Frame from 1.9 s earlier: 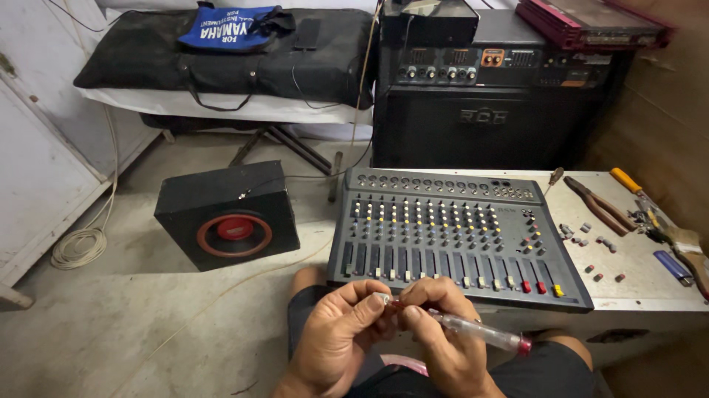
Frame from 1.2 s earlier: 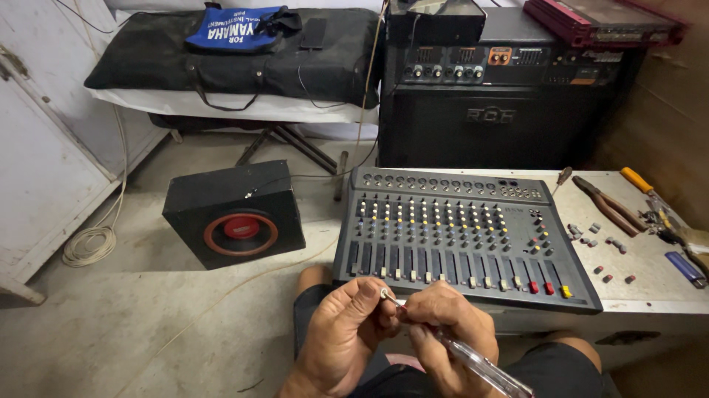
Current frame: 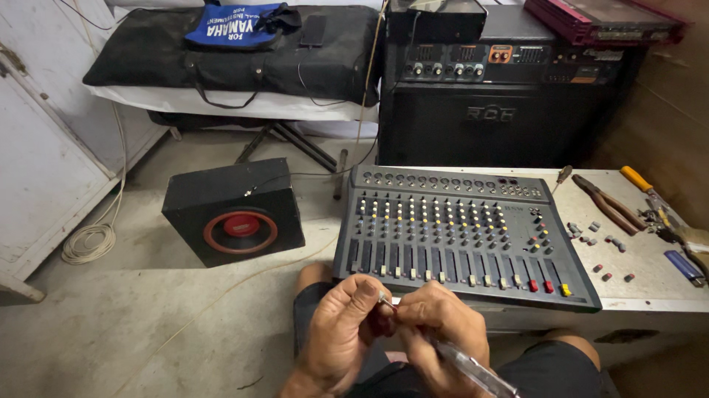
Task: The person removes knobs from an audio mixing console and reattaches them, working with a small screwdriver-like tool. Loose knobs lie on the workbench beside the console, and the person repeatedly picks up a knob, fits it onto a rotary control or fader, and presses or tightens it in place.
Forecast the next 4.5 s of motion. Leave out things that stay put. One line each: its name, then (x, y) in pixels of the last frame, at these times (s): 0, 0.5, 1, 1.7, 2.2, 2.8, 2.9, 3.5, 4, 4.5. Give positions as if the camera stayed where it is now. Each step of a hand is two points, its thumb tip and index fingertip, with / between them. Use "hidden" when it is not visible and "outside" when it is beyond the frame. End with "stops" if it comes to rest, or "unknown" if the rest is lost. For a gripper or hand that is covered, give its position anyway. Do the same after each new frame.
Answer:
clear screwdriver with red ends: (458, 359) (447, 348) (446, 346) (497, 317) (450, 293) (453, 246) (447, 238) (438, 241) stops
gray knob with white cap: (381, 297) (379, 293) (382, 288) (358, 271) (409, 273) hidden hidden hidden hidden hidden
left hand: (365, 286)/(381, 299) (364, 282)/(378, 290) (366, 283)/(384, 281) (342, 266)/(361, 267) (402, 272)/(405, 262) (390, 206)/(392, 201) (391, 199)/(392, 195) (396, 200)/(393, 200) (399, 199)/(391, 202) (386, 201)/(393, 198)
right hand: (400, 322)/(405, 313) (391, 314)/(398, 306) (402, 312)/(412, 304) (448, 299)/(447, 292) (425, 265)/(425, 259) (437, 225)/(438, 222) (432, 218)/(433, 216) (425, 220)/(428, 217) stops

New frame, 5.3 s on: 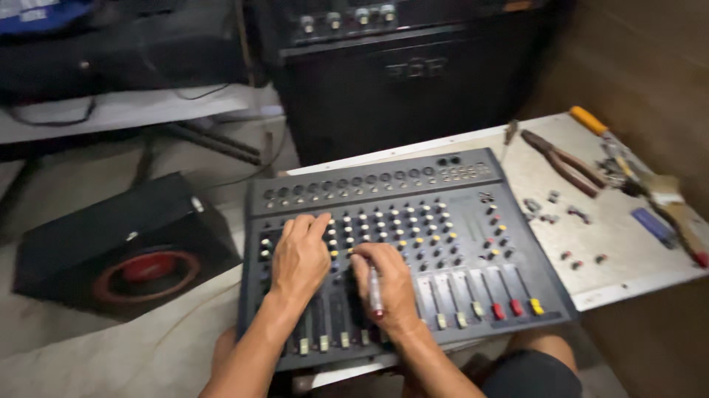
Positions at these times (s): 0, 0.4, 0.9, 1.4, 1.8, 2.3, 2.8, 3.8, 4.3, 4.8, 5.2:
clear screwdriver with red ends: (373, 287) (381, 296) (456, 301) (576, 279) (600, 245) (582, 230) (588, 244) (590, 234) (605, 244) (613, 287) (522, 304)
small gray knob: hidden hidden hidden hidden hidden hidden hidden (558, 203) (552, 218) (522, 239) (498, 256)
left hand: (316, 237)/(326, 216) (356, 256)/(358, 240) (428, 276)/(428, 257) (520, 237)/(522, 226) (520, 205)/(518, 202) (537, 205)/(552, 197) (541, 209)/(546, 201) (564, 199)/(563, 195) (548, 230)/(551, 225) (579, 252)/(572, 256) (496, 273)/(497, 275)
right hand: (357, 259)/(358, 253) (365, 272)/(370, 262) (447, 278)/(454, 265) (571, 252)/(578, 247) (593, 229)/(604, 221) (567, 221)/(575, 213) (576, 233)/(574, 221) (575, 218)/(586, 213) (598, 209)/(603, 205) (584, 247)/(593, 250) (497, 283)/(512, 263)

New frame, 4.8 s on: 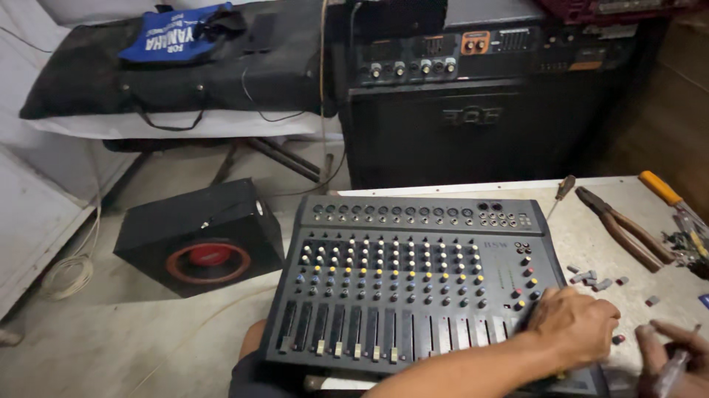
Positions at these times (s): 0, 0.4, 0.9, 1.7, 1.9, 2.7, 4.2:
clear screwdriver with red ends: (668, 376) (547, 366) (510, 359) (519, 364) (522, 366) (513, 362) (486, 369)
small gray knob: (556, 296) (525, 308) (488, 323) (494, 324) (497, 325) (492, 321) (462, 330)
left hand: (621, 324)/(615, 327) (518, 325)/(521, 328) (481, 328)/(484, 318) (484, 329)/(489, 324) (485, 331)/(488, 325) (482, 337)/(486, 329) (457, 336)/(460, 320)
right hand: (636, 321)/(648, 327) (522, 337)/(542, 320) (495, 333)/(502, 325) (500, 326)/(509, 325) (503, 327)/(511, 327) (500, 323)/(506, 326) (477, 336)/(487, 335)

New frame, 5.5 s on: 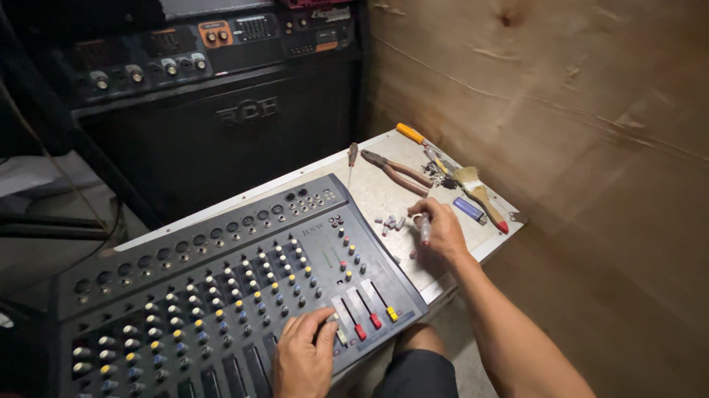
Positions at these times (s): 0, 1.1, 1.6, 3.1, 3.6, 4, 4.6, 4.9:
clear screwdriver with red ends: (425, 227) (425, 231) (412, 236) (431, 236) (439, 279) (428, 249) (412, 246) (402, 236)
small gray knob: (333, 317) (395, 253) stops
left hand: (332, 324)/(329, 313) (394, 260)/(392, 251) stops
right hand: (412, 215)/(407, 205) (422, 206)/(425, 201) (402, 221)/(402, 215) (422, 221)/(428, 215) (425, 267)/(433, 257) (420, 239)/(430, 235) (409, 234)/(411, 228) (395, 231)/(402, 224)

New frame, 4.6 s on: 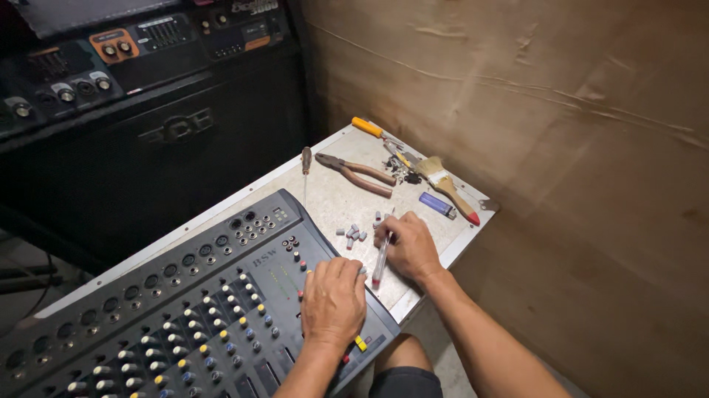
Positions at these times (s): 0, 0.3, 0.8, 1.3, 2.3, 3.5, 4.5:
clear screwdriver with red ends: (382, 254) (370, 245) (365, 246) (363, 243) (357, 248) (366, 235) (363, 260)
small gray knob: (362, 270) (363, 270) (363, 270) (362, 271) (362, 269) (346, 262) (349, 263)
left hand: (364, 277)/(359, 270) (365, 277)/(359, 269) (366, 278)/(359, 270) (365, 277)/(359, 268) (361, 275)/(356, 267) (349, 267)/(343, 258) (349, 268)/(346, 259)
right hand: (377, 241)/(379, 234) (362, 240)/(369, 232) (365, 231)/(356, 228) (356, 239)/(360, 233) (350, 233)/(346, 231) (354, 222)/(362, 216) (355, 246)/(357, 239)

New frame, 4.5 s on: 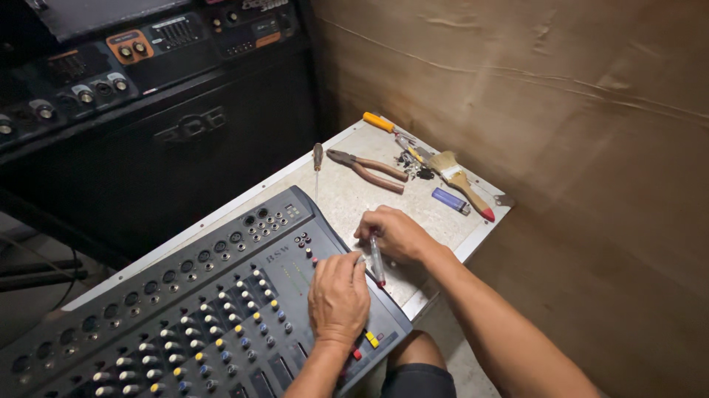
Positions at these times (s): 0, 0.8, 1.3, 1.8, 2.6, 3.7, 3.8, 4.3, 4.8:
clear screwdriver with red ends: (376, 256) (414, 259) (423, 268) (400, 276) (408, 281) (363, 207) (357, 212) (364, 257) (352, 246)
small gray knob: (361, 260) (365, 263) (371, 261) (378, 262) hidden hidden hidden hidden hidden
left hand: (362, 264)/(359, 256) (366, 268)/(362, 260) (373, 267)/(367, 261) (379, 270)/(374, 264) (350, 266)/(350, 254) (384, 278)/(369, 260) (381, 278)/(366, 260) stops
right hand: (368, 242)/(369, 236) (410, 241)/(419, 235) (409, 248)/(415, 241) (388, 261)/(388, 255) (423, 265)/(415, 251) (372, 208)/(364, 200) (370, 209)/(357, 207) (372, 261)/(373, 254) (366, 249)/(359, 244)

